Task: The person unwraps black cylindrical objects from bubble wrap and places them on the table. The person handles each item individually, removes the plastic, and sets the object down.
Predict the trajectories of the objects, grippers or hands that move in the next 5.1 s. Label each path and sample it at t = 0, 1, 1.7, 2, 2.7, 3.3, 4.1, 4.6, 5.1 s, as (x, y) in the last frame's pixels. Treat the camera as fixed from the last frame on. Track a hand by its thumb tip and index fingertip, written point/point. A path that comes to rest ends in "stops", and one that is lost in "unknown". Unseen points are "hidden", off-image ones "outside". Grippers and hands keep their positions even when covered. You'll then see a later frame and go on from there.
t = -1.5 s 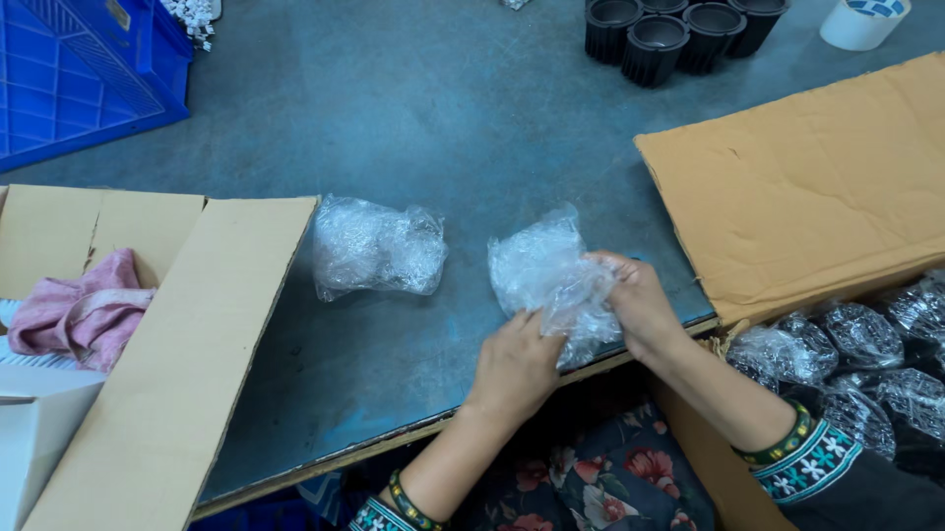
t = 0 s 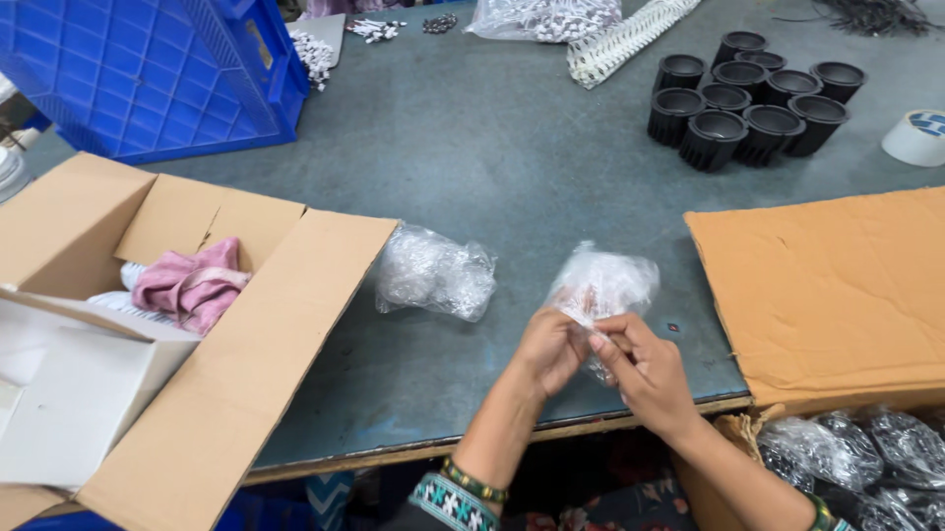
bundle of clear plastic wrap: (598, 295) (582, 315) (592, 333) (590, 331) (471, 293) stops
black finned cylinder: hidden hidden hidden hidden (825, 444) (825, 444) (834, 463) (849, 477) (763, 375)
clear plastic bag: hidden hidden hidden hidden (827, 437) (827, 437) (826, 450) (838, 469) (757, 370)
left hand: (584, 305)/(603, 284) (593, 345)/(591, 315) (589, 337)/(580, 300) (584, 328)/(574, 298) (446, 349)/(434, 279) (650, 275)/(659, 274) (606, 269)/(610, 270) stops
right hand: (597, 341)/(595, 332) (608, 336)/(605, 327) (578, 373)/(560, 361) (567, 402)/(553, 363) (592, 357)/(586, 327) (817, 363)/(802, 351) (840, 499)/(874, 443) (843, 496)/(896, 441) (919, 445)/(933, 418)

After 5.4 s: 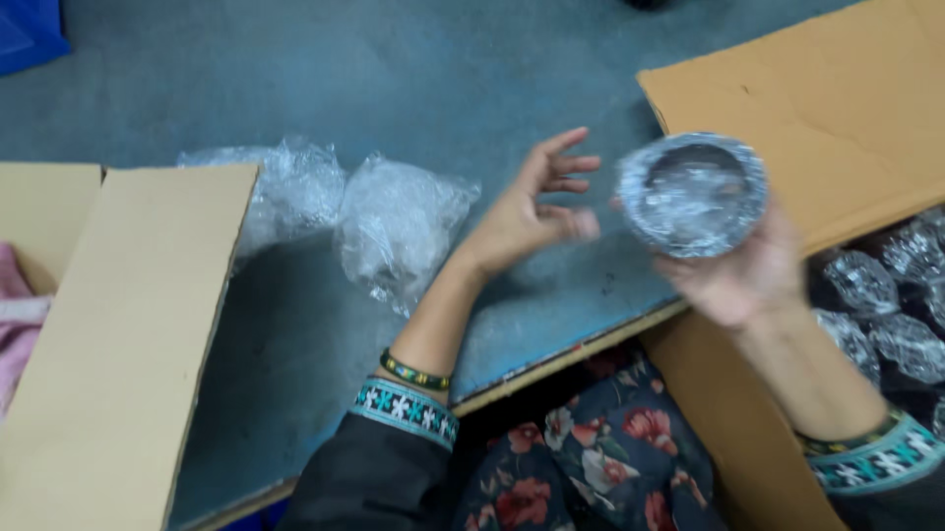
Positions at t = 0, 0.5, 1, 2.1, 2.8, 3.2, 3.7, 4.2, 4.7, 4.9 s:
black finned cylinder: (691, 196) (606, 198) (594, 200) (592, 185) (590, 204) (579, 187) (589, 182) (611, 180) (610, 159) (585, 163)
clear plastic bag: (691, 193) (609, 194) (597, 190) (597, 165) (601, 199) (603, 188) (614, 166) (612, 156) (512, 180) (522, 206)
left hand: (586, 230)/(577, 138) (587, 251)/(581, 153) (590, 239)/(585, 153) (580, 241)/(559, 151) (581, 248)/(563, 152) (560, 226)/(553, 138) (596, 218)/(556, 117) (545, 151)/(543, 151) (415, 124)/(422, 123) (428, 122)/(441, 121)
right hand: (756, 181)/(689, 176) (663, 165)/(668, 139) (599, 215)/(600, 188) (589, 208)/(609, 161) (639, 210)/(622, 210) (611, 222)/(612, 186) (631, 184)/(623, 153) (675, 162)/(649, 134) (634, 176)/(634, 156) (585, 208)/(572, 180)

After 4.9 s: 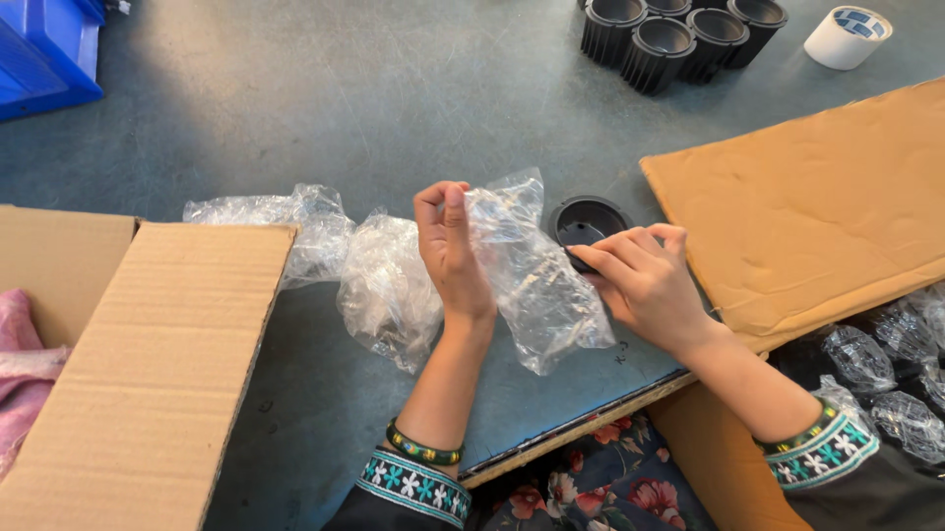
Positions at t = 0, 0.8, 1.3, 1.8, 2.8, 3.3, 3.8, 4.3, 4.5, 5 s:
black finned cylinder: (589, 232) (625, 107) stops
clear plastic bag: (534, 276) (586, 310) (589, 333) (596, 338) (535, 341) stops
black finned cylinder: hidden hidden (865, 327) outside (623, 268) (627, 261) (611, 254) (597, 242) (597, 236) (608, 249)
clear plastic bag: hidden hidden (848, 330) outside (609, 271) (632, 255) (618, 244) (609, 237) (608, 235) (607, 255)
left hand: (448, 194)/(459, 192) (583, 259)/(572, 254) (619, 291)/(615, 274) (647, 311)/(636, 275) (584, 303)/(590, 230) (585, 302)/(583, 223) (580, 290)/(572, 214) (561, 277)/(543, 202) (564, 267)/(543, 195) (566, 281)/(557, 205)
right hand: (591, 276)/(579, 250) (864, 296)/(900, 266) (812, 347)/(871, 313) outside (631, 304)/(626, 267) (715, 227)/(717, 217) (642, 272)/(637, 234) (647, 287)/(661, 260) (664, 266)/(657, 252) (625, 299)/(621, 273)

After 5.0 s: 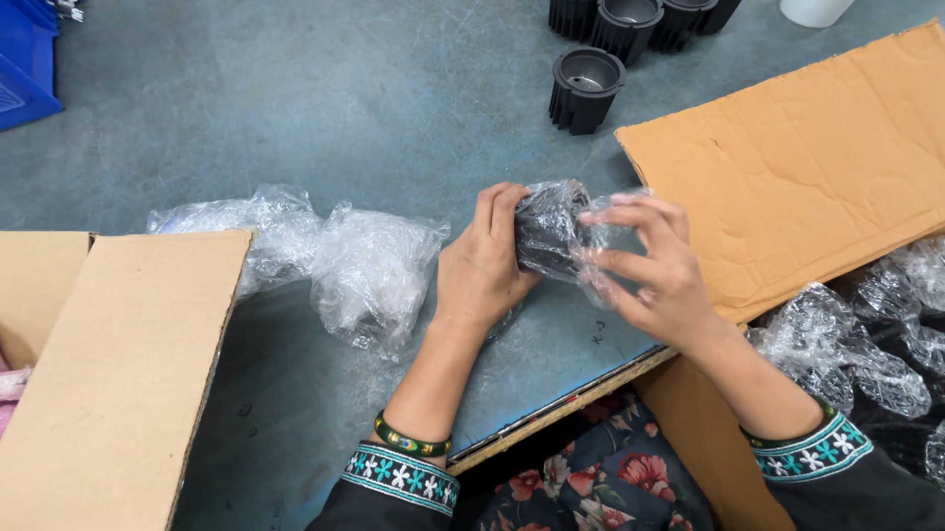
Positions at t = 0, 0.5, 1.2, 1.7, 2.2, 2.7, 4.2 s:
black finned cylinder: (551, 230) (564, 231) (592, 101) (602, 67) (598, 56) stops
clear plastic bag: (573, 236) (585, 226) (511, 171) (550, 187) (604, 264) (594, 271) (548, 309)
black finned cylinder: hidden hidden hidden hidden (797, 375) (787, 373) (572, 245)
clear plastic bag: hidden hidden hidden hidden (800, 337) (792, 352) (575, 239)
left hand: (536, 266)/(519, 189) (529, 260)/(514, 211) (515, 241)/(493, 235) (500, 230)/(498, 218) (559, 266)/(548, 240) (544, 250)/(533, 238) (578, 288)/(552, 194)
right hand: (593, 279)/(587, 253) (607, 256)/(610, 236) (587, 138)/(590, 123) (630, 104)/(645, 50) (863, 345)/(876, 332) (760, 400)/(791, 344) (588, 269)/(592, 232)

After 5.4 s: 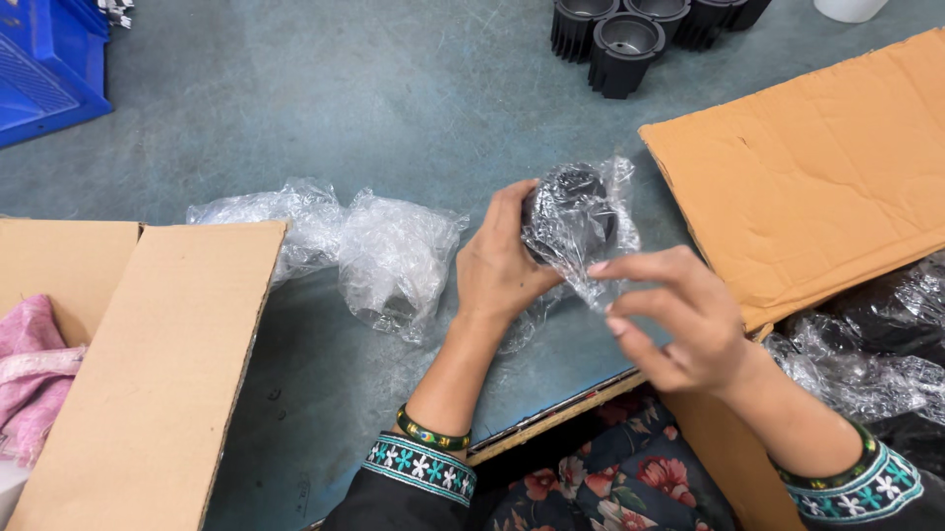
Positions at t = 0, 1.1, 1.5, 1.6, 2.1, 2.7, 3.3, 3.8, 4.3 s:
black finned cylinder: (569, 215) (598, 234) (613, 218) (614, 213) (685, 184) (585, 142) (573, 78) (608, 36) (639, 26)
clear plastic bag: (582, 230) (608, 230) (621, 215) (610, 212) (527, 174) (530, 161) (523, 203) (541, 214) (608, 221)
left hand: (583, 259)/(530, 181) (610, 283)/(553, 206) (564, 223)/(552, 208) (544, 208)/(538, 206) (435, 182)/(442, 187) (431, 178)/(435, 171) (521, 195)/(517, 192) (547, 215)/(538, 194) (569, 226)/(543, 214)
right hand: (616, 311)/(618, 302) (647, 238)/(636, 231) (667, 223)/(654, 212) (675, 223)/(664, 211) (749, 188)/(725, 179) (593, 180)/(593, 150) (609, 99)/(613, 72) (624, 52)/outside (873, 215)/(939, 156)

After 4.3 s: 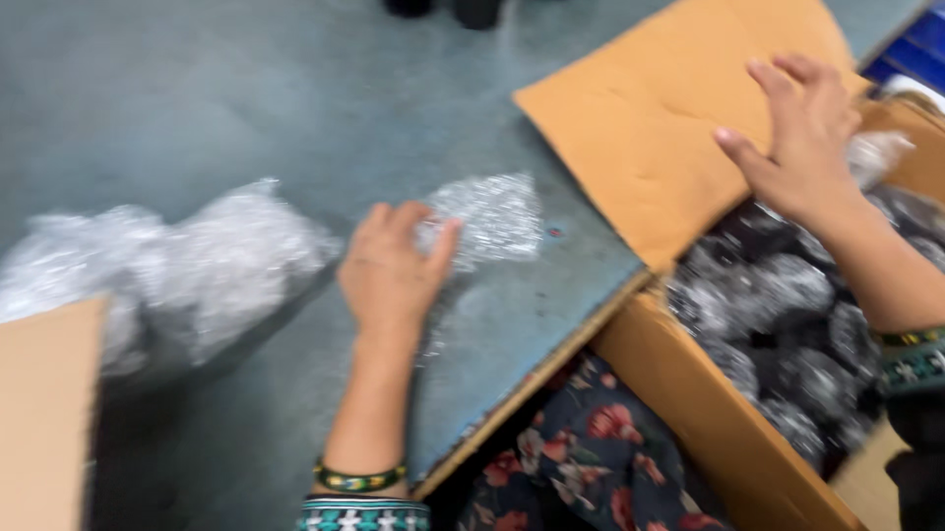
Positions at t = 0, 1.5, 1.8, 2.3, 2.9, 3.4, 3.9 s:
clear plastic bag: (484, 218) (503, 291) (516, 323) stops
black finned cylinder: hidden (800, 210) (570, 214) (494, 233) (492, 243) (479, 236) (464, 232)
clear plastic bag: hidden (815, 193) (571, 203) (503, 214) (507, 223) (498, 216) (499, 224)
left hand: (453, 223)/(423, 217) (465, 252)/(465, 231) (558, 318)/(491, 196) (512, 283)/(447, 195) (500, 293)/(446, 197) (482, 284)/(437, 195) (468, 282)/(427, 192)
right hand: (717, 144)/(755, 81) (836, 203)/(763, 192) (598, 204)/(550, 212) (538, 157)/(529, 150) (565, 144)/(569, 136) (514, 228)/(523, 209) (574, 197)/(549, 207)

